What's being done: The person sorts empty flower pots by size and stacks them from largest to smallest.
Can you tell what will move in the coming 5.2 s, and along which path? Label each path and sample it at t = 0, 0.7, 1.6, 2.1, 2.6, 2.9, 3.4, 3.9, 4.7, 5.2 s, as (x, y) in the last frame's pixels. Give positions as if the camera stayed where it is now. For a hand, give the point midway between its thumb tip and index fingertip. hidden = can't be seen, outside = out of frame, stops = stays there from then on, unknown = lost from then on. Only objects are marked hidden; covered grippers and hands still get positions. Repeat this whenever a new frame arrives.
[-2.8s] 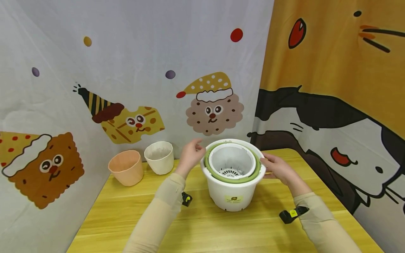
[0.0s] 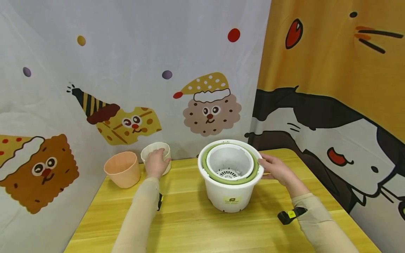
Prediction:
small cream flower pot: (156, 157) (156, 157) (158, 159) (158, 159) (158, 160) (160, 163) (164, 160) (171, 154) (180, 146) (183, 142)
left hand: (168, 154) (165, 158) (164, 166) (164, 167) (164, 167) (164, 168) (167, 164) (171, 158) (179, 151) (181, 148)

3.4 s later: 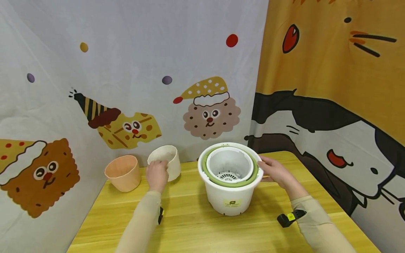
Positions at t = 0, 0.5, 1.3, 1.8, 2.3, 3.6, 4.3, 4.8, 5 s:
small cream flower pot: (165, 163) (171, 156) (180, 148) (183, 144) (185, 139) (206, 134) (217, 143) (224, 149) (226, 153)
left hand: (167, 167) (171, 161) (179, 154) (182, 151) (182, 147) (201, 144) (213, 152) (218, 158) (219, 161)

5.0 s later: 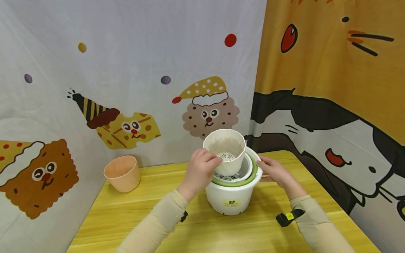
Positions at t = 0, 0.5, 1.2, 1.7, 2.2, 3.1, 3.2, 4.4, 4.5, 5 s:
small cream flower pot: (225, 153) (227, 158) (227, 162) stops
left hand: (218, 161) (220, 166) (223, 170) (224, 173) (221, 173) (203, 168) (201, 167) (165, 171) (162, 172) (149, 171)

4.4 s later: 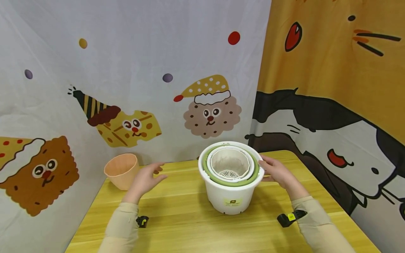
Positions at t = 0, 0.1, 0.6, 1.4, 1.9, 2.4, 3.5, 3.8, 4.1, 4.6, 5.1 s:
small peach flower pot: (123, 171) (123, 171) (123, 171) (123, 171) (123, 171) (123, 171) (125, 173) (125, 174) (126, 175) (130, 177) (136, 178)
left hand: (166, 170) (163, 170) (150, 170) (134, 168) (130, 167) (130, 167) (129, 177) stops

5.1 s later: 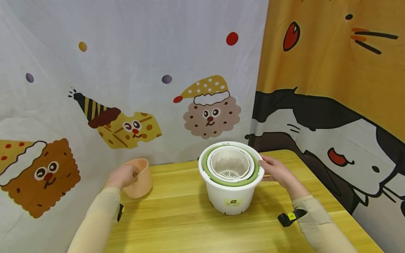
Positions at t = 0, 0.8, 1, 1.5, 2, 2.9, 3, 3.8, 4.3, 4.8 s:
small peach flower pot: (136, 179) (148, 169) (150, 165) (151, 158) (156, 148) (181, 135) (185, 133) (212, 135) (225, 141) (229, 152)
left hand: (132, 178) (143, 171) (144, 168) (144, 161) (149, 152) (176, 141) (179, 140) (210, 141) (222, 148) (227, 159)

